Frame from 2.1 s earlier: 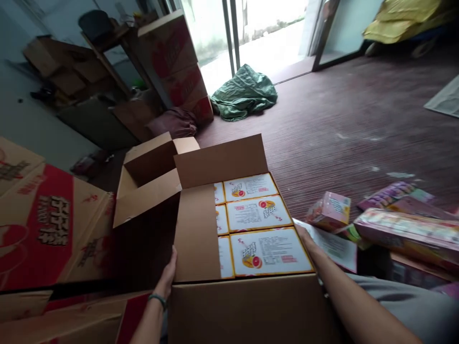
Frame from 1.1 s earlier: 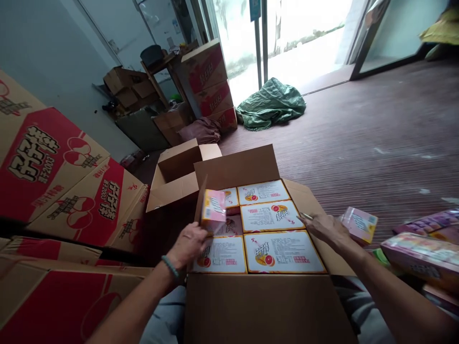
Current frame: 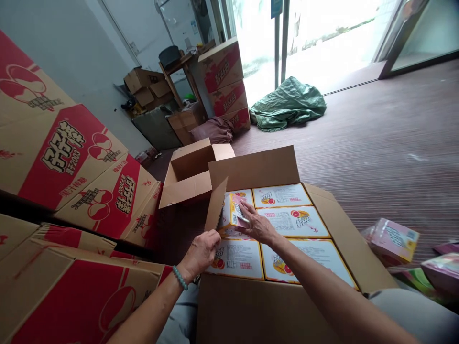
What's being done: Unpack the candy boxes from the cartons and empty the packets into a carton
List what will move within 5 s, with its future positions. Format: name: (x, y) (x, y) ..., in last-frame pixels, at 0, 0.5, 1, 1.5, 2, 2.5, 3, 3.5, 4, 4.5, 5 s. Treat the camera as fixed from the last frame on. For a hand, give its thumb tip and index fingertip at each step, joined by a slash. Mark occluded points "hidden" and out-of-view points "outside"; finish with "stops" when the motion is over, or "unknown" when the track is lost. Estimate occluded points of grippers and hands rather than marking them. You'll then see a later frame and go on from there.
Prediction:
small utility knife: hidden (253, 227) (301, 225) (329, 223) (332, 224) (287, 264) (233, 258) (237, 257) (312, 247) hidden hidden
pink and yellow grapefruit candy box: (235, 212) (229, 221) (231, 221) (240, 221) (218, 205) (259, 271) (254, 266) (255, 266) (258, 266) (272, 244) hidden
left hand: (212, 245)/(220, 248) (173, 245)/(177, 231) (186, 235)/(177, 232) (251, 234)/(256, 207) (219, 208)/(203, 185) (241, 270)/(228, 254) (240, 273)/(225, 238) (239, 272)/(228, 243) (239, 270)/(230, 244) (230, 260)/(221, 227) (219, 262)/(221, 236)
right hand: (235, 226)/(236, 202) (253, 237)/(254, 232) (286, 228)/(288, 225) (315, 222)/(314, 219) (326, 226)/(321, 215) (294, 266)/(293, 268) (237, 261)/(238, 261) (241, 258)/(244, 259) (322, 250)/(321, 251) (306, 261)/(308, 235) unknown

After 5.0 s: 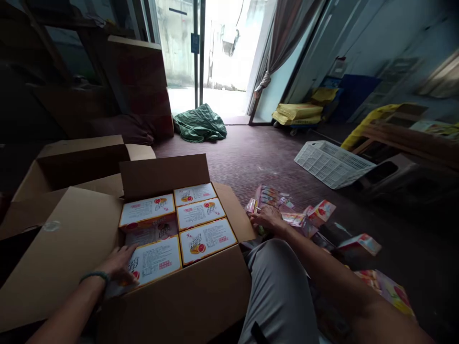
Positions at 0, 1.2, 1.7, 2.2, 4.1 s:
pink and yellow grapefruit candy box: (152, 263) (146, 267) (142, 267) (148, 259) hidden
left hand: (133, 276)/(136, 247) (109, 279)/(103, 266) (120, 284)/(114, 256) (121, 287)/(113, 255) (202, 225)/(198, 225)

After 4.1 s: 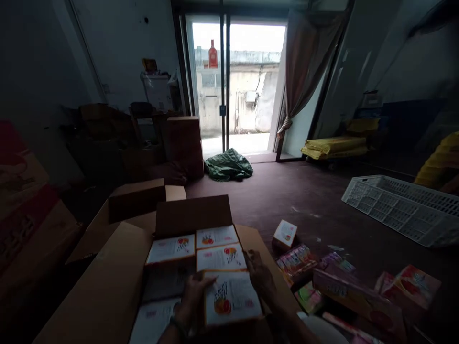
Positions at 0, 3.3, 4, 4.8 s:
pink and yellow grapefruit candy box: (221, 258) (217, 262) (218, 328) (224, 323)
left hand: (218, 274)/(215, 274) (212, 255)/(206, 257) outside/(172, 328) outside/(175, 328)
right hand: (248, 260)/(244, 254) (237, 250)/(237, 249) (192, 335)/(196, 337) (261, 295)/(258, 301)

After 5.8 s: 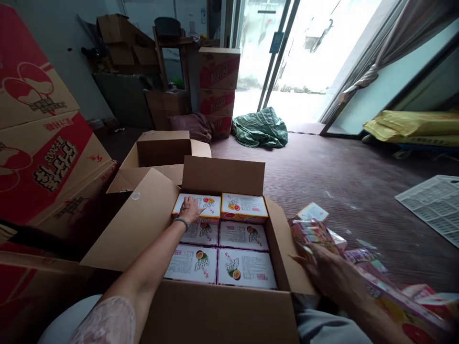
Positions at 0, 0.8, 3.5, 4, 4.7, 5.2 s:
small utility knife: hidden (261, 246) (284, 242) (273, 239) (289, 237) hidden
pink and yellow grapefruit candy box: (199, 205) (203, 248) hidden hidden hidden hidden
pink and yellow grapefruit candy box: (244, 206) (244, 206) (243, 209) (239, 208) (232, 240) (239, 277)
left hand: (206, 208)/(200, 204) (183, 263)/(187, 235) (230, 201)/(224, 209) (233, 194)/(234, 197) (223, 242)/(213, 226) (210, 329)/(195, 279)
right hand: (298, 253)/(306, 251) (259, 248)/(258, 246) (281, 244)/(282, 242) (271, 240)/(275, 243) (293, 243)/(283, 239) (214, 300)/(213, 298)

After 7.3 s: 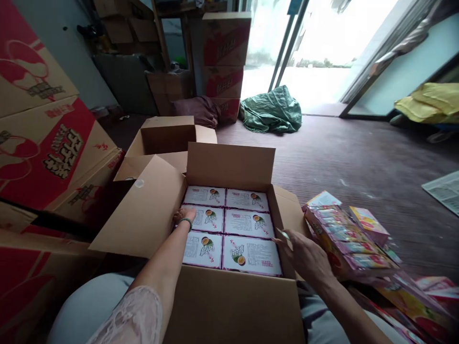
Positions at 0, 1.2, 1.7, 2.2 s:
purple and white passion fruit candy box: (203, 219) hidden (211, 219) (222, 262)
right hand: (278, 239)/(283, 237) (282, 234)/(286, 239) (279, 239)/(278, 233) (257, 273)/(251, 272)

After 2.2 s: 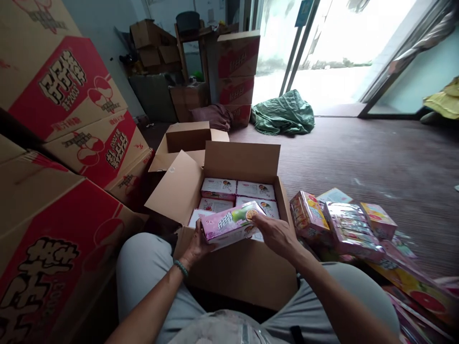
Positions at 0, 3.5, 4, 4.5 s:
purple and white passion fruit candy box: (232, 224) (372, 241) stops
purple and white passion fruit candy box: (263, 206) (252, 219) (241, 229) (241, 229)
left hand: (219, 245)/(207, 214) (237, 225)/(225, 201) (224, 246)/(215, 220) (224, 246)/(216, 220)
right hand: (257, 222)/(253, 225) (290, 204)/(284, 207) (225, 231)/(224, 233) (280, 223)/(277, 225)

